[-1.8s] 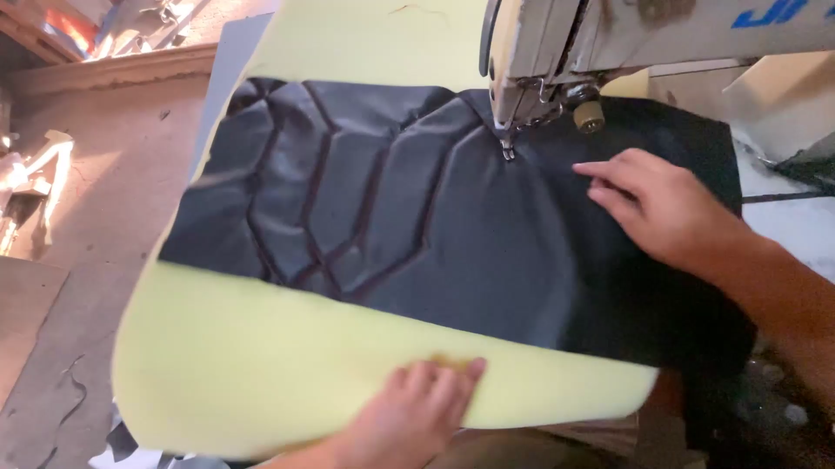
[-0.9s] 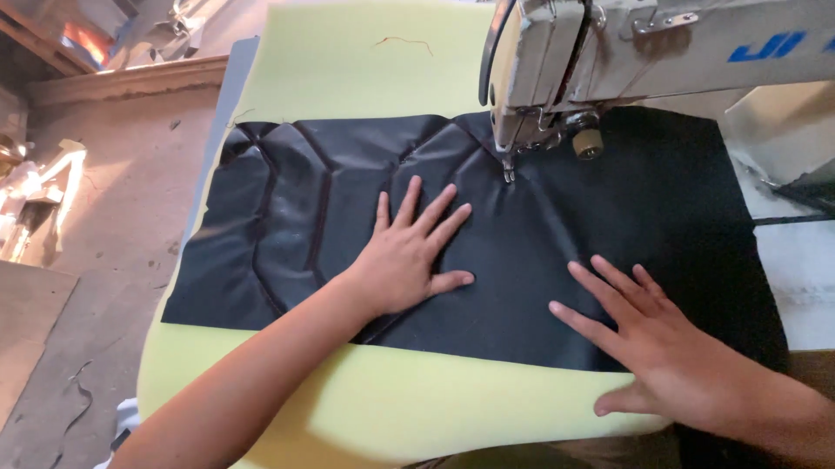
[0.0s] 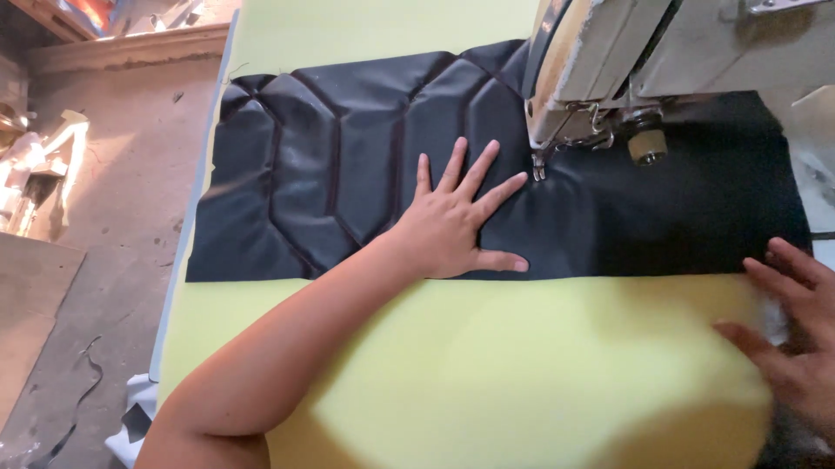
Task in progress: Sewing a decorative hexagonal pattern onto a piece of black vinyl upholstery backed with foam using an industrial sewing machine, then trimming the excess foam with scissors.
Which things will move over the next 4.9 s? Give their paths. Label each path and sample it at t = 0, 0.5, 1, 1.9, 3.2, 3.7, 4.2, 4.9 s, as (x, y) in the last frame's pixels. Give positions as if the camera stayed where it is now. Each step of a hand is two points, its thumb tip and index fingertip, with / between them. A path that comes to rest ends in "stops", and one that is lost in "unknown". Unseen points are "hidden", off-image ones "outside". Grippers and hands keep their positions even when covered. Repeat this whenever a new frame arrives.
black vinyl panel with yellow foam backing: (415, 167) (410, 149) (410, 191) (423, 206) (422, 222) (417, 236) (446, 250) (499, 293)
left hand: (523, 269)/(524, 174) (532, 230)/(516, 147) (435, 315)/(396, 239) (509, 302)/(522, 230) (391, 329)/(348, 226) (363, 382)/(406, 366) (609, 451)/(598, 444) (533, 339)/(534, 222)
right hand: (722, 325)/(753, 263) (790, 300)/(793, 253) (770, 249)/(798, 184) (780, 168)/(772, 131) (775, 224)/outside unknown

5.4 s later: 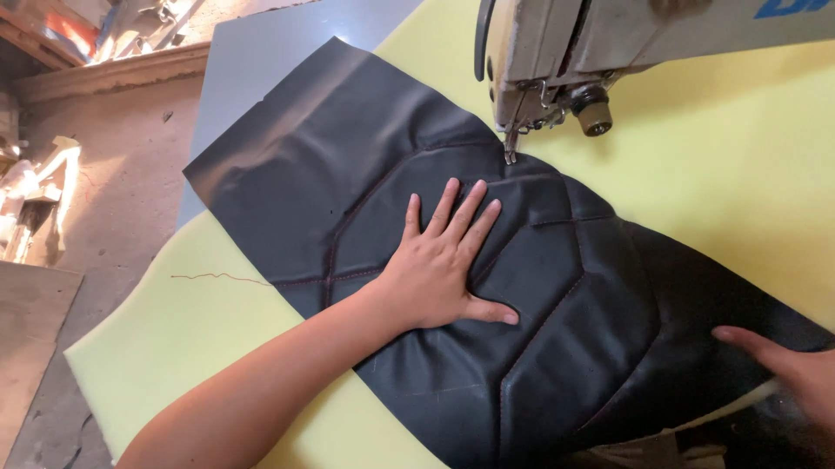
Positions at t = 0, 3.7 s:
black vinyl panel with yellow foam backing: (483, 274) (518, 226)
left hand: (511, 323)/(495, 203) (510, 324)/(516, 251)
right hand: (788, 387)/(724, 326) (728, 242)/(756, 174)

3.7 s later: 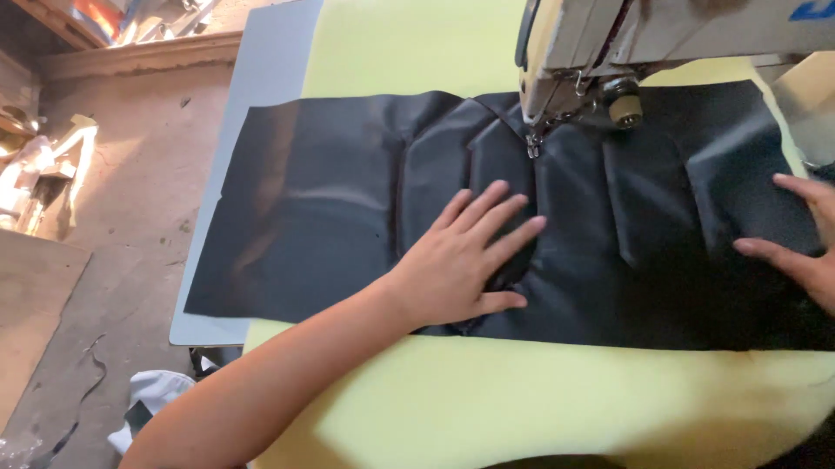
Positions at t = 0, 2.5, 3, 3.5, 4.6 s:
black vinyl panel with yellow foam backing: (541, 215) (539, 136) (523, 134) (532, 128) (537, 139)
left hand: (534, 302)/(545, 233) (536, 260)/(532, 201) (532, 260)/(529, 199) (477, 232)/(505, 188) (554, 275)/(558, 214)

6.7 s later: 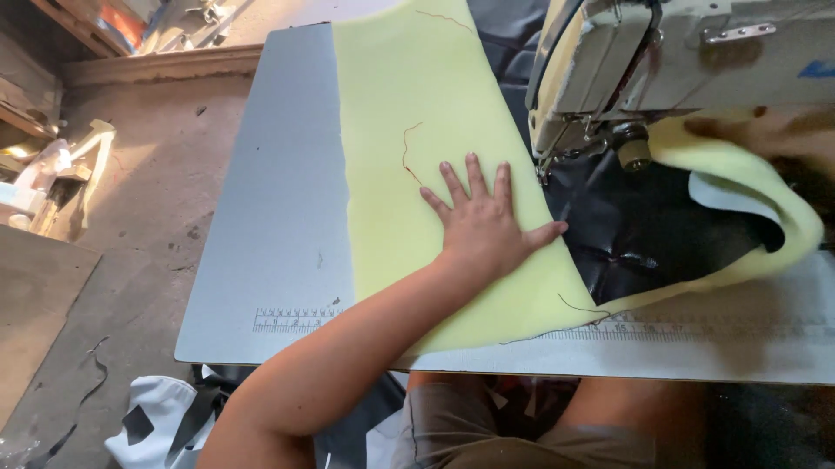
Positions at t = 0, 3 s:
black vinyl panel with yellow foam backing: (548, 169) (571, 199)
left hand: (565, 225)/(502, 165) (520, 288)/(519, 255)
right hand: (730, 138)/(784, 119) (779, 329)/(796, 292)

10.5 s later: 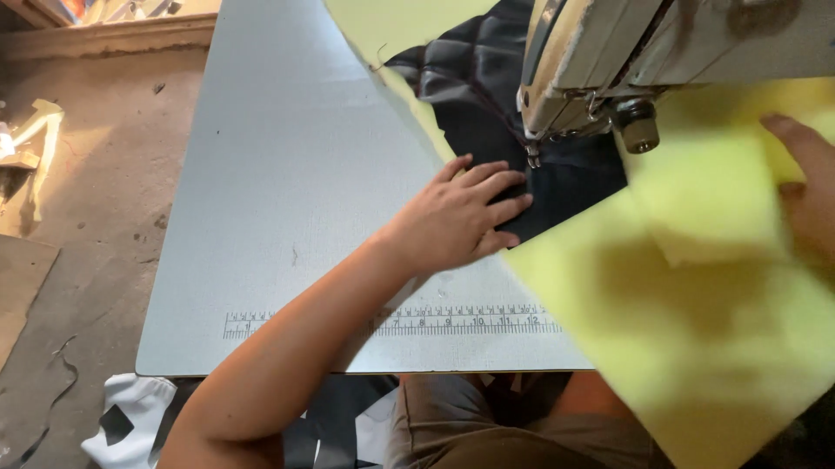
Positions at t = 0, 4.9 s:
black vinyl panel with yellow foam backing: (561, 163) (239, 346)
left hand: (523, 237)/(532, 190) (349, 406)/(410, 404)
right hand: (791, 187)/(772, 117) (646, 311)/(605, 343)

